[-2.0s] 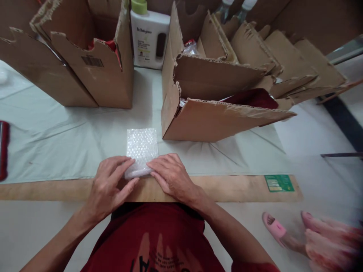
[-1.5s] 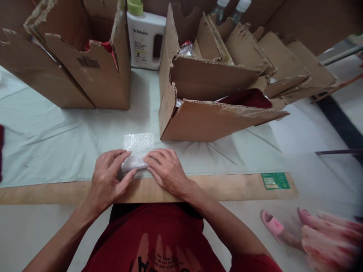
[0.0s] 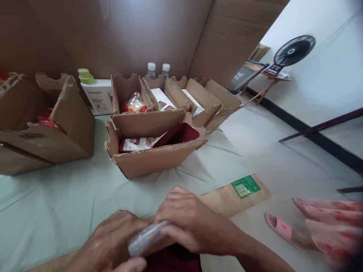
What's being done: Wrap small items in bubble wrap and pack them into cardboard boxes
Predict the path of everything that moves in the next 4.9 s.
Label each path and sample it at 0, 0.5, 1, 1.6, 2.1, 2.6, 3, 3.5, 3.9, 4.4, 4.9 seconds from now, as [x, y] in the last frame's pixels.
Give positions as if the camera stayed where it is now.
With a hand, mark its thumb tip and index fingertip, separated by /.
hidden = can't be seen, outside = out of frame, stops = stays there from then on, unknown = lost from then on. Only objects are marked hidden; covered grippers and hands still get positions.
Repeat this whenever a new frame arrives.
bubble wrap sheet: [149, 237] [182, 146] [169, 157] [108, 108] stops
cardboard box with maroon and white pouch: [154, 144] [154, 144] [154, 144] [154, 144] [154, 147] [97, 178] [125, 178] [60, 207] [59, 188] [76, 166] [92, 135]
left hand: [145, 254]/[150, 237] [129, 189]/[132, 185] [124, 193]/[130, 186] [124, 194]/[129, 189] [139, 172]/[121, 144] [93, 216]/[78, 186] [108, 211]/[97, 189] [85, 269]/[46, 249] [120, 266]/[69, 238] [134, 240]/[101, 216] [123, 199]/[111, 174]
right hand: [160, 228]/[155, 231] [184, 133]/[185, 139] [181, 147]/[172, 154] [179, 128]/[181, 134] [179, 161]/[179, 141] [155, 188]/[152, 166] [163, 204]/[167, 183] [116, 185]/[123, 141] [108, 150]/[114, 129] [120, 143]/[114, 133] [136, 142]/[127, 143]

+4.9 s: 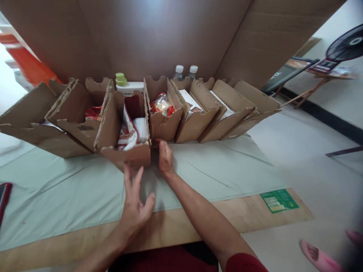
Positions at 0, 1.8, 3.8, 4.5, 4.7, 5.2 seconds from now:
cardboard box with maroon and white pouch: [126, 132] [125, 109] stops
cardboard box with red snack bags: [84, 113] [136, 186] [169, 145] stops
bubble wrap sheet: hidden hidden outside [161, 203] [163, 206] [164, 204]
left hand: [149, 192]/[142, 168] [115, 216]/[108, 197] outside [134, 208]/[129, 207] [133, 229]/[131, 216] [146, 200]/[149, 196]
right hand: [162, 141]/[152, 141] [174, 212]/[177, 177] [156, 199]/[148, 187] [194, 185]/[190, 182] [207, 176]/[202, 174] [194, 220]/[187, 207]

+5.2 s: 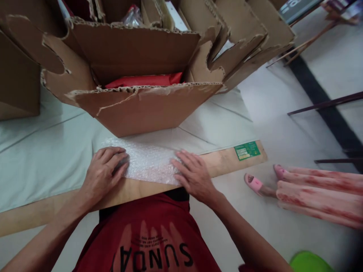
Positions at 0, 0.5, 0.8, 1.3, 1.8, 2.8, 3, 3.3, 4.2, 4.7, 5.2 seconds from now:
bubble wrap sheet: [146, 162] [152, 167] [150, 172] [142, 159] [150, 155] [101, 176] [100, 169] [93, 165] [95, 164] [96, 166] [105, 169]
left hand: [125, 161]/[129, 157] [129, 157]/[136, 148] [124, 159]/[131, 155] [115, 179]/[123, 163] [123, 166]/[128, 153] [60, 146]/[69, 143] [48, 176]/[61, 155] [88, 209]/[91, 199] [85, 192]/[85, 186] [86, 191]/[88, 183] [90, 193]/[90, 180]
right hand: [176, 172]/[169, 162] [172, 162]/[172, 161] [185, 168]/[172, 170] [179, 170]/[173, 160] [184, 150]/[178, 145] [108, 224]/[113, 221] [102, 208]/[100, 211] [100, 209]/[87, 198] [109, 201]/[96, 197] [107, 181]/[103, 180] [111, 181]/[104, 179]

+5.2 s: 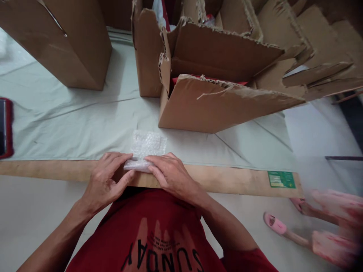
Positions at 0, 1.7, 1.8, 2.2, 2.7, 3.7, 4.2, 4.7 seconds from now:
cardboard box with red snack bags: [221, 83] [221, 83] [221, 83] [219, 88] [226, 73] [166, 119] [165, 118] [59, 107]
bubble wrap sheet: [146, 153] outside hidden [181, 96] [131, 132] stops
left hand: [132, 169]/[135, 157] [168, 121]/[183, 45] [177, 107]/[206, 60] [170, 114]/[189, 105] [150, 122]/[135, 79] unknown
right hand: [149, 165]/[142, 161] outside outside [195, 82]/[189, 78] [310, 84]/[304, 63] [218, 138]/[219, 124] [205, 142]/[206, 131] [123, 92]/[129, 62]

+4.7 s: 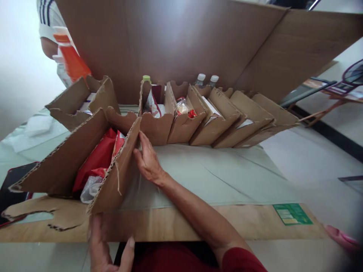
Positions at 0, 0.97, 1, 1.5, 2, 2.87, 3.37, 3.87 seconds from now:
cardboard box with red snack bags: [88, 170] [122, 111] stops
cardboard box with white and purple packs: [85, 104] [85, 104] [85, 104] [90, 110] [87, 159] [189, 145] [179, 144] [179, 144]
long bubble wrap strip: hidden hidden hidden hidden hidden [85, 117] [85, 117] [85, 137]
left hand: [130, 230]/[92, 212] [142, 164]/[140, 151] [142, 170]/[142, 157] [120, 206]/[128, 198] [53, 210]/[29, 199] [148, 162]/[145, 153] [75, 125]/[73, 123] [70, 129]/[74, 130]
right hand: [130, 151]/[134, 130] [145, 151]/[140, 148] [144, 152]/[139, 149] [87, 125]/[81, 114] [129, 162]/[123, 167] [203, 170]/[204, 163] unknown

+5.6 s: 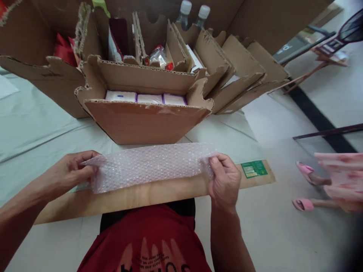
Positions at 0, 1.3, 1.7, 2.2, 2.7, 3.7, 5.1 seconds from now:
long bubble wrap strip: [153, 166] [154, 167] [151, 170] [161, 164] [157, 170] [153, 169] [159, 169]
left hand: [103, 162]/[104, 161] [128, 187]/[133, 165] [146, 181]/[150, 164] [122, 169]/[127, 154] [112, 165]/[108, 161] [141, 166]/[135, 148] [143, 164]/[145, 150]
right hand: [210, 155]/[207, 154] [191, 165]/[193, 151] [152, 174]/[149, 160] [208, 159]/[205, 152] [205, 158]/[205, 158] [172, 166]/[167, 161] [170, 161]/[175, 163]

